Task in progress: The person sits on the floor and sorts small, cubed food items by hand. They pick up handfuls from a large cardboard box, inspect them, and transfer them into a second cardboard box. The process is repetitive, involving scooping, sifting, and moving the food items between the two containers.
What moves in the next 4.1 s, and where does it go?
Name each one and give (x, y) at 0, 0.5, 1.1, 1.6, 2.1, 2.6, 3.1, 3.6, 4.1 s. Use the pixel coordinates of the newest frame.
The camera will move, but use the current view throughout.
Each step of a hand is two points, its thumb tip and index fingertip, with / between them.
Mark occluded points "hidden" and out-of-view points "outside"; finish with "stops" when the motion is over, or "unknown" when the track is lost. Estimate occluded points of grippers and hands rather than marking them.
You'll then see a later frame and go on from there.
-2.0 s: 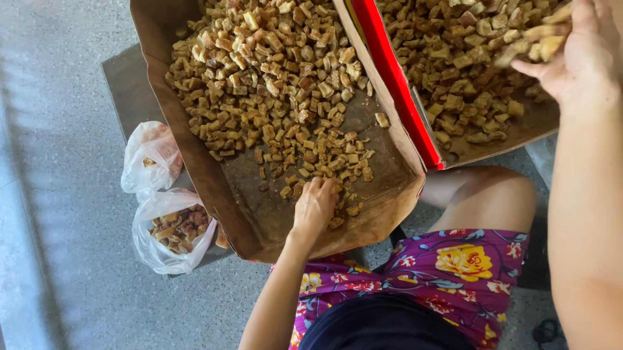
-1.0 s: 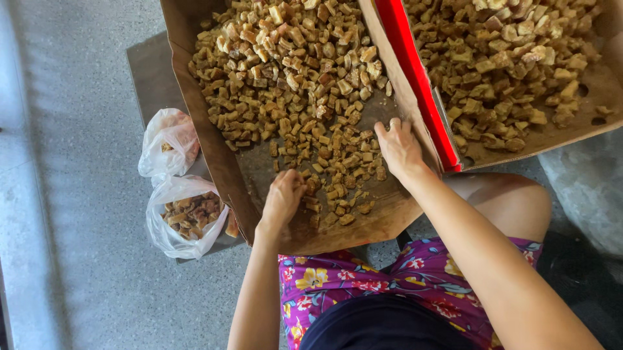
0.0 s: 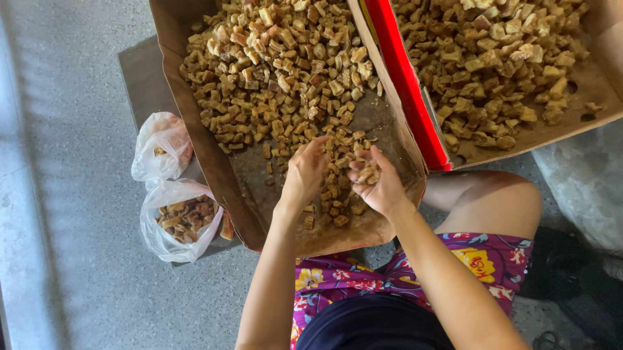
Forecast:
handful of golden food cubes: (368, 173) (379, 168) (381, 169) (380, 171) (382, 168) (384, 166) (379, 166) (379, 171) (381, 171)
left hand: (326, 155)/(329, 140) (296, 161)/(304, 153) (311, 182)/(315, 173) (190, 213)/(188, 203) (206, 193)/(201, 177) (332, 168)/(335, 162) (325, 166)/(334, 165) (224, 195)/(227, 187) (175, 211)/(171, 201)
right hand: (375, 147)/(360, 156) (394, 146)/(379, 152) (395, 146)/(381, 154) (394, 147)/(380, 155) (401, 146)/(382, 152) (403, 147)/(386, 148) (399, 146)/(382, 147) (396, 149)/(381, 152) (396, 149)/(381, 154)

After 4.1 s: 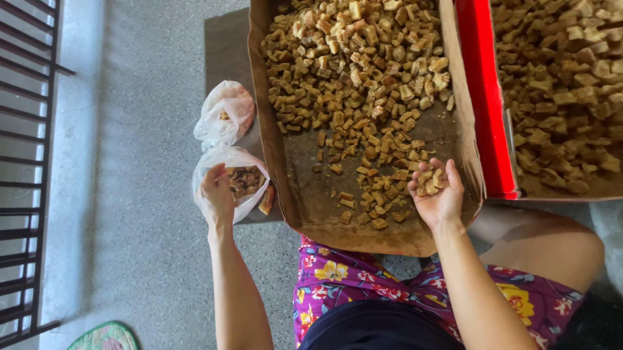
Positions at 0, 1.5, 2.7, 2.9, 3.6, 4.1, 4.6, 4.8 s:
handful of golden food cubes: (431, 181) (430, 181) (417, 178) (414, 180) (427, 177) (603, 100) hidden hidden
left hand: (225, 173)/(224, 163) (366, 119)/(364, 105) (415, 161)/(416, 172) (419, 169)/(416, 170) (382, 167)/(390, 154) (371, 161)/(362, 142) (385, 164)/(384, 140) (388, 171)/(389, 153)
right hand: (453, 161)/(436, 163) (447, 163)/(433, 163) (433, 160)/(413, 155) (433, 159)/(409, 156) (448, 158)/(428, 156) outside/(622, 76) (432, 148)/(432, 137) (413, 166)/(406, 164)

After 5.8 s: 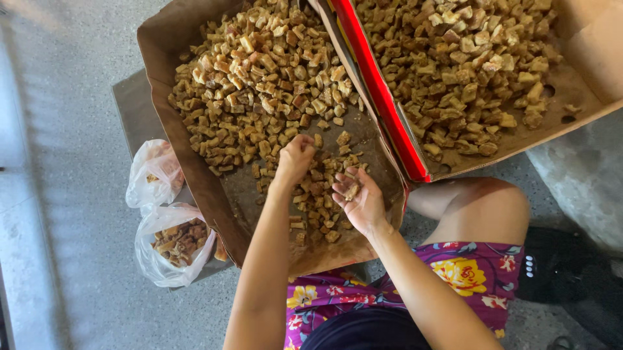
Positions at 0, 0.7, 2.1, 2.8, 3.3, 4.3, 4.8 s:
left hand: (312, 146)/(312, 141) (287, 164)/(288, 155) (333, 193)/(344, 160) (306, 206)/(299, 181) (312, 198)/(308, 177) (298, 180)/(299, 162) (290, 179)/(295, 170)
right hand: (363, 170)/(349, 170) (361, 167)/(347, 170) (363, 165)/(339, 169) (367, 166)/(344, 168) (361, 166)/(335, 168) (375, 164)/(356, 166) (372, 164)/(355, 166)

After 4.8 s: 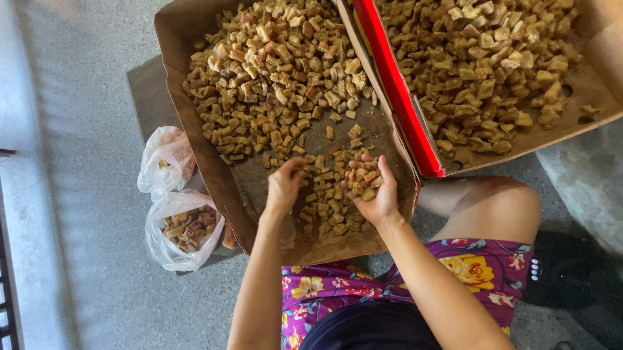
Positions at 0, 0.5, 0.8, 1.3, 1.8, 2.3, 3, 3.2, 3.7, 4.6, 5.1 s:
handful of golden food cubes: (364, 180) (363, 180) (361, 180) (360, 189) (379, 161) hidden hidden hidden hidden hidden hidden
left hand: (300, 170)/(304, 162) (306, 162)/(318, 152) (308, 160)/(315, 152) (349, 177)/(363, 170) (286, 171)/(286, 161) (316, 177)/(314, 168) (255, 191)/(254, 181) (186, 223)/(181, 216) (262, 184)/(255, 164) (277, 174)/(275, 168) (263, 195)/(256, 187)
right hand: (384, 157)/(366, 159) (381, 159)/(365, 160) (380, 159)/(363, 160) (378, 159)/(354, 156) (400, 132)/(383, 133) (580, 31)/(593, 45) (343, 170)/(340, 148) (349, 163)/(347, 145) (354, 226)/(345, 197) (353, 172)/(351, 167) (354, 172)/(352, 167)

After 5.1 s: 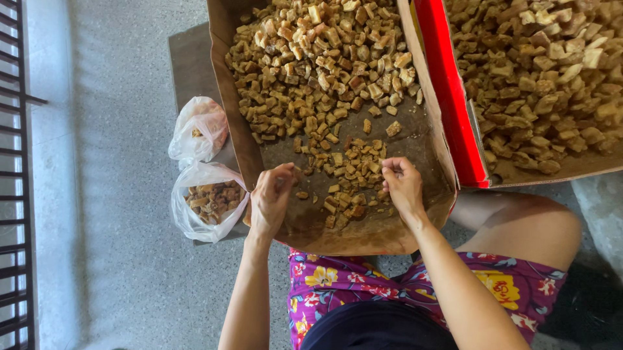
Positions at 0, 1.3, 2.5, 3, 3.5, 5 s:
left hand: (291, 179)/(286, 170) (343, 223)/(325, 196) (353, 209)/(352, 194) (356, 204)/(359, 188) (348, 179)/(342, 161) (346, 149)/(336, 147)
right hand: (384, 169)/(383, 164) (357, 220)/(351, 191) (402, 171)/(401, 163) (377, 193)/(388, 179) (413, 150)/(392, 151) (415, 155)/(400, 150)

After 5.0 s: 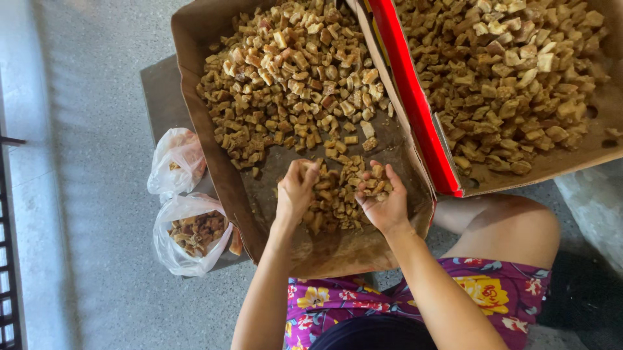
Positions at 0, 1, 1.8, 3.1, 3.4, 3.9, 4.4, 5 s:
heap of golden food cubes: (291, 81) (291, 81) (291, 81) (291, 81) (291, 81) (288, 81) (292, 114) (303, 147)
left hand: (321, 167)/(312, 165) (359, 168)/(362, 155) (320, 168)/(322, 157) (275, 118)/(260, 117) (229, 90)/(236, 97) (215, 64)/(215, 69) (251, 107)/(256, 107) (254, 175)/(270, 176)
right hand: (389, 166)/(374, 162) (388, 166)/(362, 160) (387, 162)/(371, 163) (387, 57)/(392, 37) (335, 57)/(335, 34) (298, 44)/(310, 23) (299, 111)/(303, 83) (332, 181)/(317, 152)

